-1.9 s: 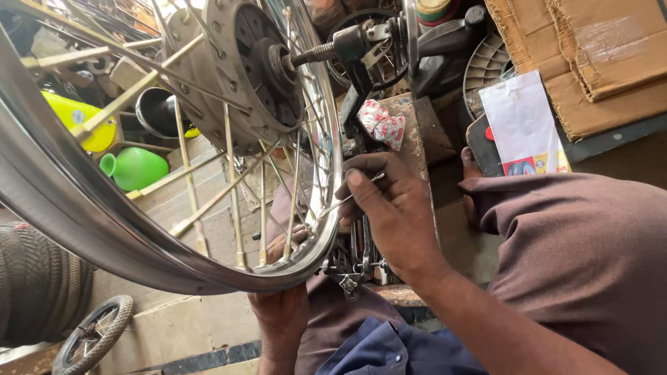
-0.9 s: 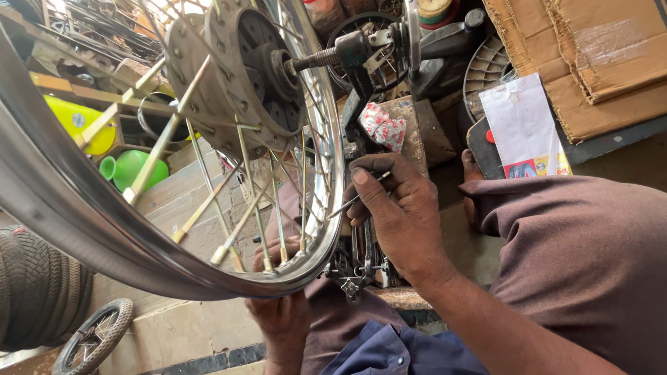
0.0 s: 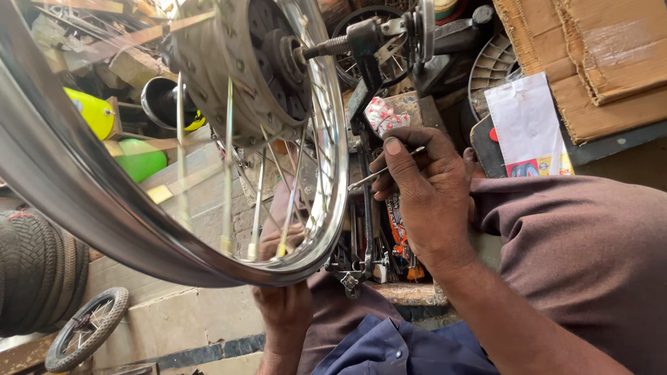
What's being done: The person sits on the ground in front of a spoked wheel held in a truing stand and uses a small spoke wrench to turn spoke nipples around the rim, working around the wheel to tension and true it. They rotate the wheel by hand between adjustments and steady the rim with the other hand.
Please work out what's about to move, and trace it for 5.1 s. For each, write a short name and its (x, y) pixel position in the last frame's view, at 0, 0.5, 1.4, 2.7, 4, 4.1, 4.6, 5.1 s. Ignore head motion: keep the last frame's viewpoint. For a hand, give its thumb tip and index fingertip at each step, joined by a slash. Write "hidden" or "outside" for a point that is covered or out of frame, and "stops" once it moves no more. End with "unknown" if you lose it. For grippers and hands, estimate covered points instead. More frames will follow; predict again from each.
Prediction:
chrome spoked wheel: (214, 117) (216, 121) (216, 114) (214, 111) (212, 123) (209, 128) (210, 133) (212, 139)
small metal spoke wrench: (381, 172) (385, 174) (364, 193) (328, 236) (341, 230) (350, 228) (354, 239) (356, 240)
left hand: (298, 251)/(300, 237) (306, 262)/(305, 242) (307, 259)/(306, 243) (298, 259)/(290, 241) (303, 271)/(299, 261) (305, 271)/(302, 263) (307, 273)/(302, 261) (305, 281)/(304, 267)
right hand: (391, 146)/(389, 140) (394, 147)/(391, 141) (367, 172)/(364, 161) (327, 236)/(333, 220) (343, 203)/(338, 198) (357, 227)/(359, 214) (351, 237)/(351, 229) (361, 236)/(359, 226)

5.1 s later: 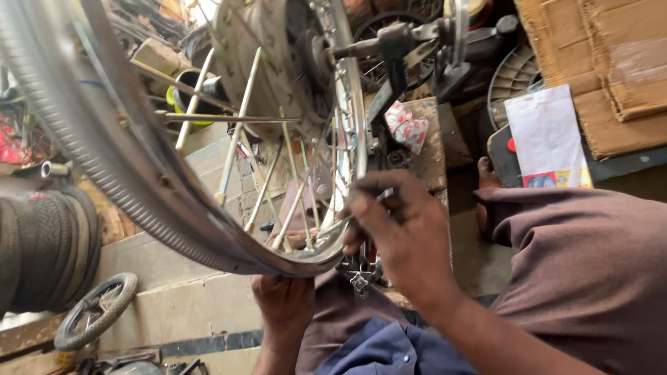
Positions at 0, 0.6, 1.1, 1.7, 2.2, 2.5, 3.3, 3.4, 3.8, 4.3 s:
chrome spoked wheel: (227, 112) (227, 106) (224, 103) stops
small metal spoke wrench: (354, 216) (350, 229) (345, 225) (334, 205) (337, 214) (345, 208) (334, 212) (337, 207) (334, 214) (328, 218)
left hand: (304, 256)/(304, 242) (310, 243)/(305, 232) (308, 243)/(307, 227) (302, 239)/(299, 229) (307, 247)/(300, 231) (300, 252)/(300, 236) (305, 247)/(300, 235) stops
right hand: (359, 211)/(359, 203) (333, 230)/(336, 228) (332, 222)/(334, 209) (333, 184)/(329, 179) (330, 196)/(334, 183) (339, 207)/(342, 197) (333, 184)/(330, 179) (342, 180)/(336, 178) (333, 191)/(331, 184) (330, 196)/(328, 187)

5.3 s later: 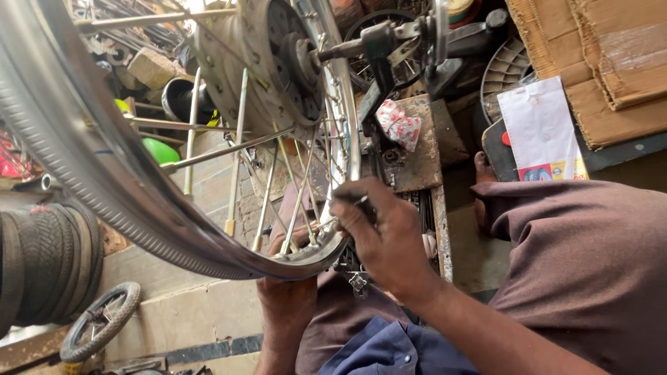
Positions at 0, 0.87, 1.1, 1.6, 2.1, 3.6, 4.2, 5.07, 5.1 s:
chrome spoked wheel: (222, 112) (220, 112) (222, 112) (222, 87) (225, 89) (219, 103) (221, 106) (223, 113) (222, 114)
small metal spoke wrench: (340, 215) (345, 194) (364, 170) (363, 163) (368, 155) (362, 171) (360, 172) (326, 211) (326, 210)
left hand: (314, 251)/(310, 232) (318, 243)/(306, 219) (301, 225)/(313, 212) (324, 198)/(331, 203) (333, 189)/(332, 193) (309, 194)/(326, 195) (315, 196)/(326, 199) (298, 212)/(310, 203) (299, 211)/(310, 202)
right hand: (335, 206)/(336, 196) (353, 173)/(348, 177) (378, 154)/(371, 159) (380, 143)/(373, 149) (386, 137)/(376, 140) (373, 146)/(367, 147) (370, 149)/(363, 149) (315, 211)/(305, 199) (313, 218)/(301, 203)

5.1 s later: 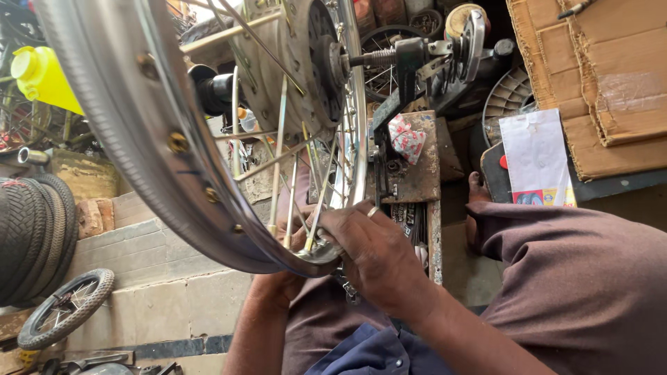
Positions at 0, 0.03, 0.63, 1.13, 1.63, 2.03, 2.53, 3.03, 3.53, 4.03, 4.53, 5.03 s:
chrome spoked wheel: (245, 112) (244, 113) (248, 114) (252, 118) (254, 120) stops
small metal spoke wrench: (349, 222) (350, 222) (354, 219) (353, 216) (358, 207) (344, 220) (366, 207) (357, 213) (360, 209) (351, 223) stops
left hand: (310, 219)/(322, 211) (312, 218)/(322, 210) (324, 195)/(327, 207) (323, 201)/(327, 209) (323, 205)/(327, 208) (320, 204)/(325, 203) (325, 204)/(330, 215) (323, 201)/(328, 212) (325, 201)/(330, 212) (324, 200)/(327, 207) (320, 204)/(323, 202) (323, 199)/(325, 204)
right hand: (339, 222)/(329, 208) (336, 228)/(325, 213) (339, 232)/(335, 216) (357, 215)/(351, 207) (360, 202)/(353, 199) (348, 217)/(347, 198) (370, 180)/(365, 179) (365, 183)/(353, 182) (353, 190)/(348, 186) (345, 212)/(344, 201) (339, 232)/(333, 223) (342, 232)/(341, 219)

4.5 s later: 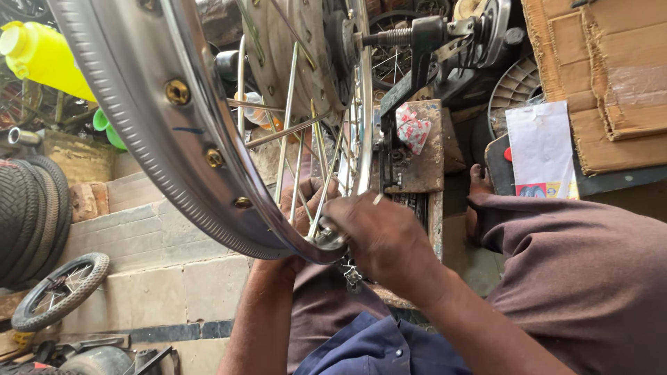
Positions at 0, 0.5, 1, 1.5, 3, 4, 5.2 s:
small metal spoke wrench: (354, 211) (358, 208) (355, 206) (361, 198) (360, 192) (361, 190) (365, 188)
right hand: (341, 214)/(335, 206) (344, 215)/(344, 202) (355, 204)/(354, 192) (358, 195)/(359, 185) (371, 175)/(361, 168) (367, 178)/(358, 148) (379, 161)/(374, 156)

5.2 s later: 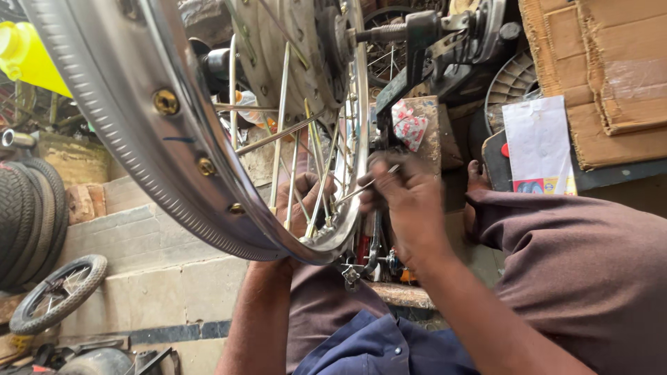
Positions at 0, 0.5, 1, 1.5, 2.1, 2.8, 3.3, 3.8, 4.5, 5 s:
chrome spoked wheel: (245, 102) (245, 100) (246, 102) (246, 105) (247, 104) (248, 102) (247, 100) (251, 100) (269, 72) (265, 50)
small metal spoke wrench: (365, 186) (357, 191) (359, 190) (360, 192) (361, 190) (372, 181) (360, 194) (401, 161) (372, 198) (348, 226)
left hand: (326, 180)/(327, 191) (326, 177)/(327, 189) (324, 182)/(325, 192) (325, 179)/(327, 191) (323, 182)/(324, 191) (325, 180)/(327, 192) (324, 200)/(329, 189) (339, 196)/(338, 177) (302, 221)/(319, 218) (326, 234)/(332, 220)
right hand: (379, 159)/(373, 154) (370, 157)/(362, 160) (363, 168)/(355, 170) (363, 176)/(355, 166) (363, 167)/(356, 168) (389, 152)/(382, 148) (376, 163)/(368, 165) (424, 137)/(415, 137) (378, 184)/(368, 182) (351, 225)/(352, 212)

